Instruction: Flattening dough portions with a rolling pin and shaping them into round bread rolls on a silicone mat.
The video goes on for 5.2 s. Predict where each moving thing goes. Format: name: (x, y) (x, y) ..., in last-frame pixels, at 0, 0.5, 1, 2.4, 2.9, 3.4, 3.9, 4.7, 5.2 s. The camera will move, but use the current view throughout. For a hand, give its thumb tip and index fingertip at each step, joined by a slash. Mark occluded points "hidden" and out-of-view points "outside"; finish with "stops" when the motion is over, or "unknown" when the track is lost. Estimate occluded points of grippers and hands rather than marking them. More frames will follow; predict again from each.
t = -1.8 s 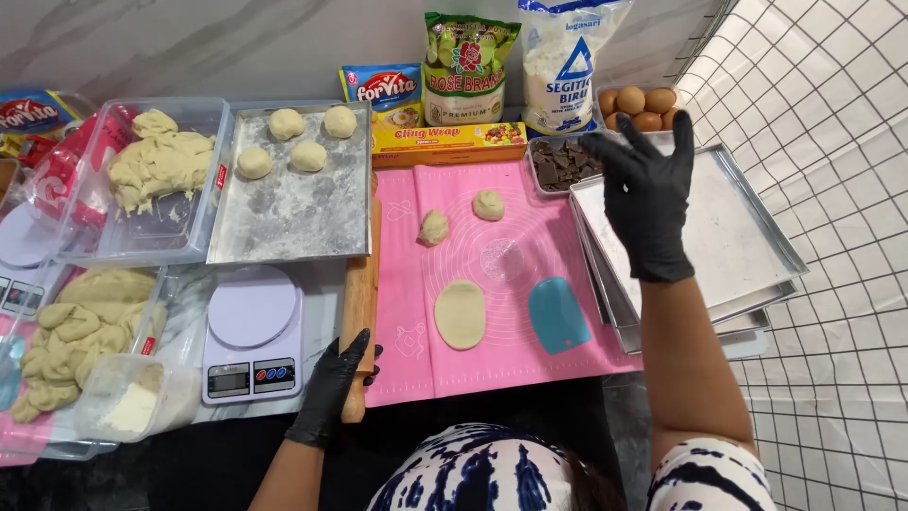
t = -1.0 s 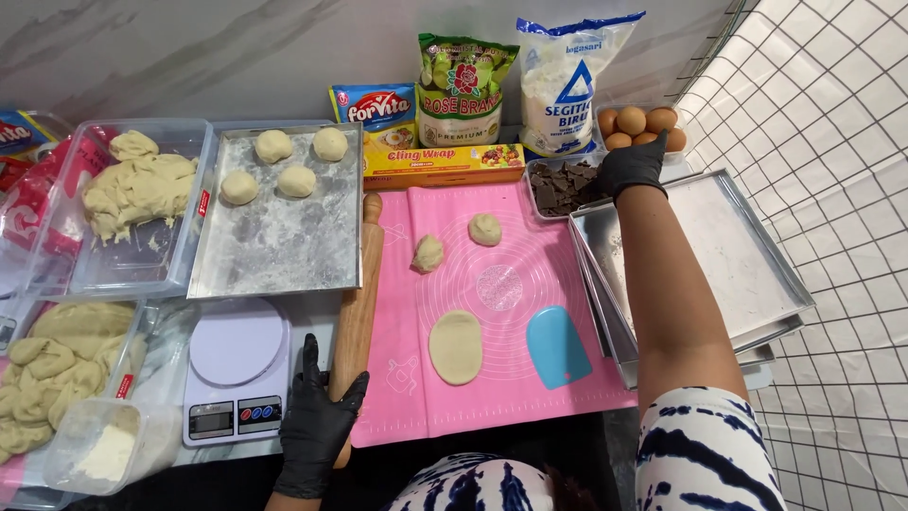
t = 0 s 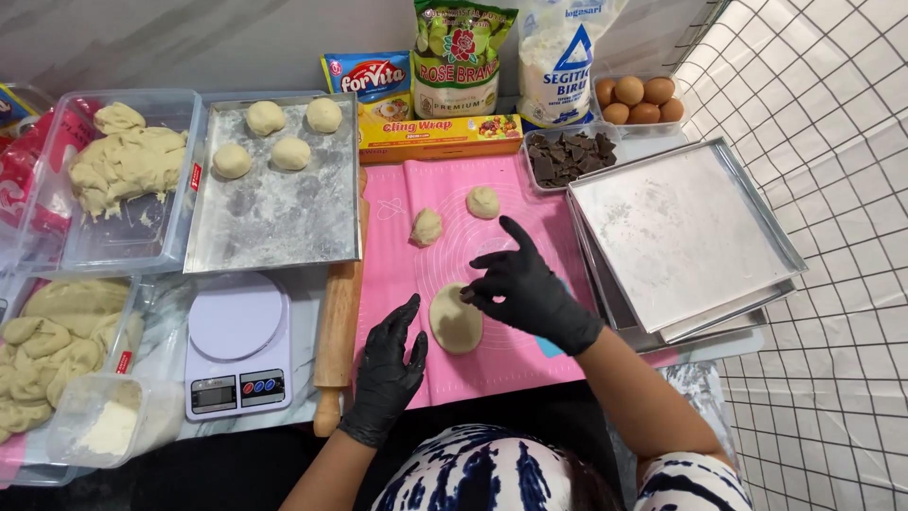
dough portion: (455, 318) (455, 318) (455, 318) (453, 308) (452, 315) (453, 313) (444, 313) (433, 316) (437, 330)
dark chocolate piece: (467, 295) (457, 314) (454, 317) hidden hidden hidden hidden hidden hidden
left hand: (422, 336)/(415, 301) (417, 332)/(407, 305) (424, 342)/(415, 306) (456, 371)/(449, 308) (456, 372)/(445, 305) (454, 367)/(456, 317) (456, 370)/(453, 320) (454, 358)/(411, 291) (438, 352)/(408, 290)
right hand: (467, 293)/(465, 295) (457, 310)/(446, 306) (452, 353)/(452, 329) (447, 289)/(459, 280) (448, 351)/(452, 325) (468, 317)/(476, 303) (452, 310)/(461, 308) (426, 322)/(432, 287) (422, 351)/(425, 290)

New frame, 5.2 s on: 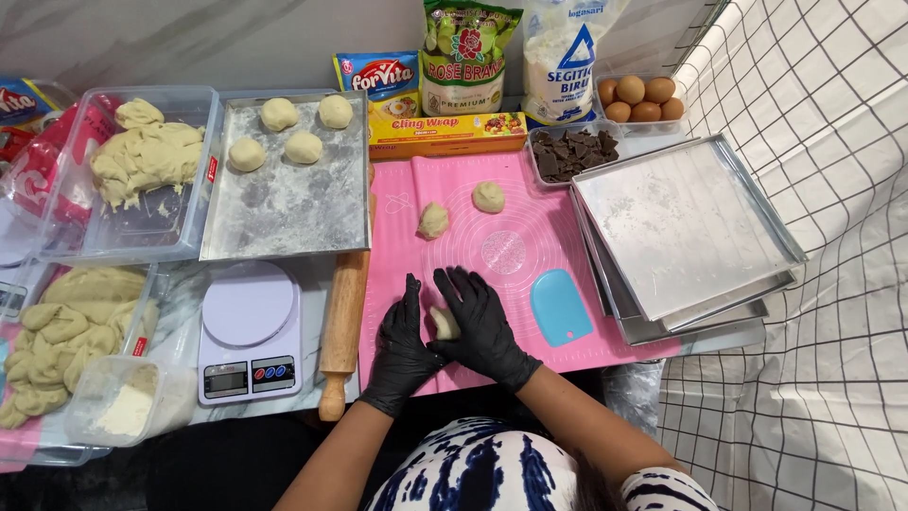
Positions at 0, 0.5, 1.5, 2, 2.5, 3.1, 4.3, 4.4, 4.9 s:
dough portion: (443, 322) (463, 315) (438, 323) (434, 318) (439, 325) (435, 319) (434, 327) (432, 326) (437, 335)
left hand: (444, 343)/(414, 282) (459, 350)/(415, 281) (439, 345)/(421, 302) (434, 334)/(420, 303) (439, 341)/(431, 326) (437, 328)/(424, 298) (419, 319)/(432, 310) (417, 316)/(431, 307) (425, 325)/(437, 314)
right hand: (428, 344)/(431, 283) (442, 331)/(450, 290) (437, 344)/(445, 312) (438, 334)/(447, 300) (438, 346)/(444, 311) (440, 334)/(448, 311) (439, 330)/(441, 318) (435, 332)/(435, 315) (444, 343)/(441, 317)

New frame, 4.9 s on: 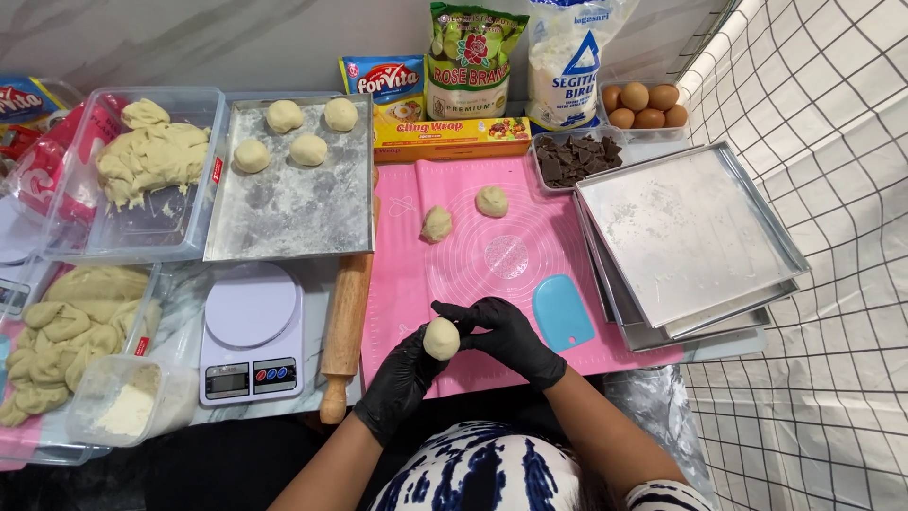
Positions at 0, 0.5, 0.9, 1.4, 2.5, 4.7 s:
dough portion: (441, 338) (421, 344) (425, 342) stops
left hand: (429, 327)/(441, 317) (404, 326)/(436, 311) (403, 321)/(438, 306) (406, 319)/(436, 301) (446, 358)/(456, 329) (447, 343)/(436, 325)
right hand: (448, 346)/(446, 320) (416, 339)/(417, 325) (419, 363)/(418, 317) (422, 342)/(415, 306) (409, 345)/(389, 282) (397, 355)/(394, 271)

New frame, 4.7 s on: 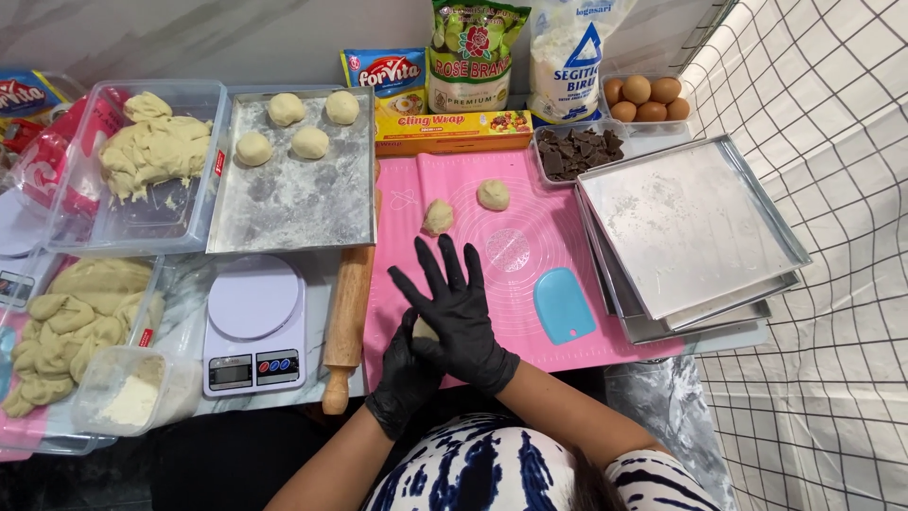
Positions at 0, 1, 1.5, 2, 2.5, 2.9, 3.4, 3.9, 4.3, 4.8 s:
dough portion: (424, 329) (432, 338) (428, 340) (427, 337) (429, 338) (418, 333) (411, 336) (425, 330) (429, 334) (336, 201)
left hand: (446, 336)/(435, 318) (407, 313)/(437, 311) (416, 307)/(445, 307) (456, 343)/(446, 302) (412, 304)/(446, 299) (418, 313)/(434, 290) (460, 349)/(397, 301) (421, 335)/(396, 297) (435, 339)/(420, 285) (220, 292)/(163, 289)
right hand: (394, 345)/(391, 262) (415, 333)/(379, 281) (467, 298)/(383, 279) (428, 326)/(379, 278) (436, 281)/(399, 252) (415, 366)/(413, 275) (390, 371)/(397, 294) (430, 310)/(401, 288) (434, 308)/(415, 319) (312, 211)/(311, 178)

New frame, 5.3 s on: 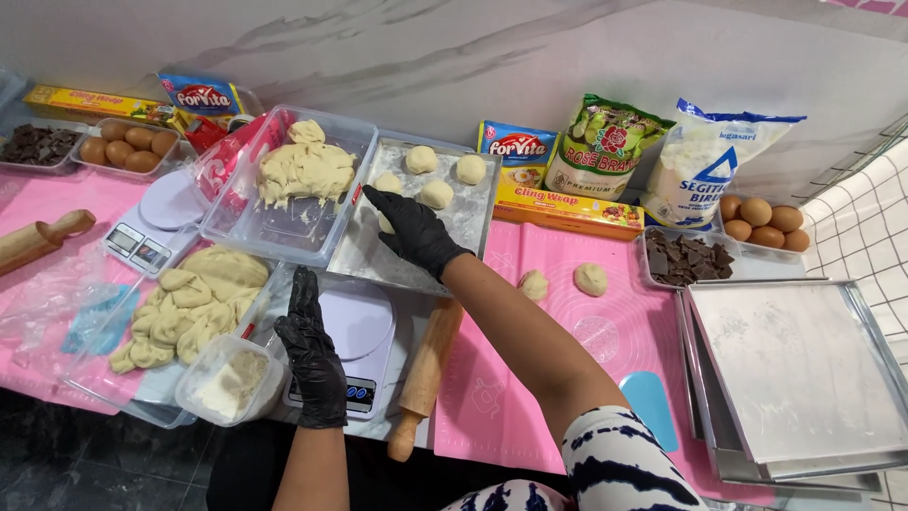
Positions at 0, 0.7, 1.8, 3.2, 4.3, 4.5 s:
dough portion: (387, 223) (390, 232) (388, 231) (408, 233) stops
small dough lump: (532, 285) (532, 285) (532, 285) (532, 285) (555, 306) (559, 310)
left hand: (324, 307)/(273, 285) (266, 320)/(285, 286) (275, 327)/(292, 288) (414, 348)/(414, 321) (500, 381)/(491, 343) (500, 381)/(493, 345)
right hand: (382, 238)/(367, 188) (369, 228)/(373, 167) (380, 248)/(382, 206) (615, 323)/(627, 282) (538, 298)/(517, 278) (551, 307)/(555, 286)

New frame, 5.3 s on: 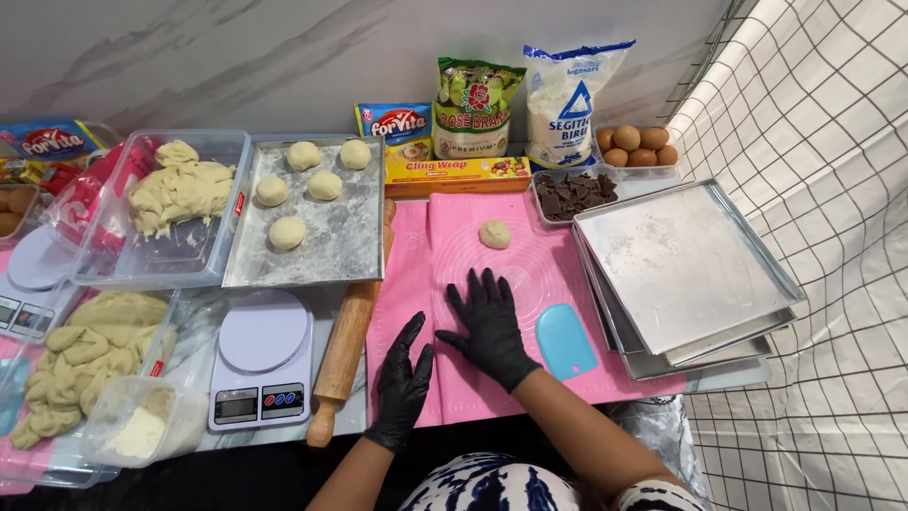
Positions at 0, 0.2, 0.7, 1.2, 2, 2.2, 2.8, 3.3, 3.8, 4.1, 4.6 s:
right hand: (439, 334)/(448, 284) (438, 375)/(432, 320) (432, 343)/(438, 288) (462, 317)/(475, 269) (439, 332)/(446, 277) (446, 361)/(447, 304) (440, 320)/(451, 267) (474, 400)/(470, 347) (444, 358)/(442, 303) (447, 321)/(450, 274) (459, 368)/(455, 313)

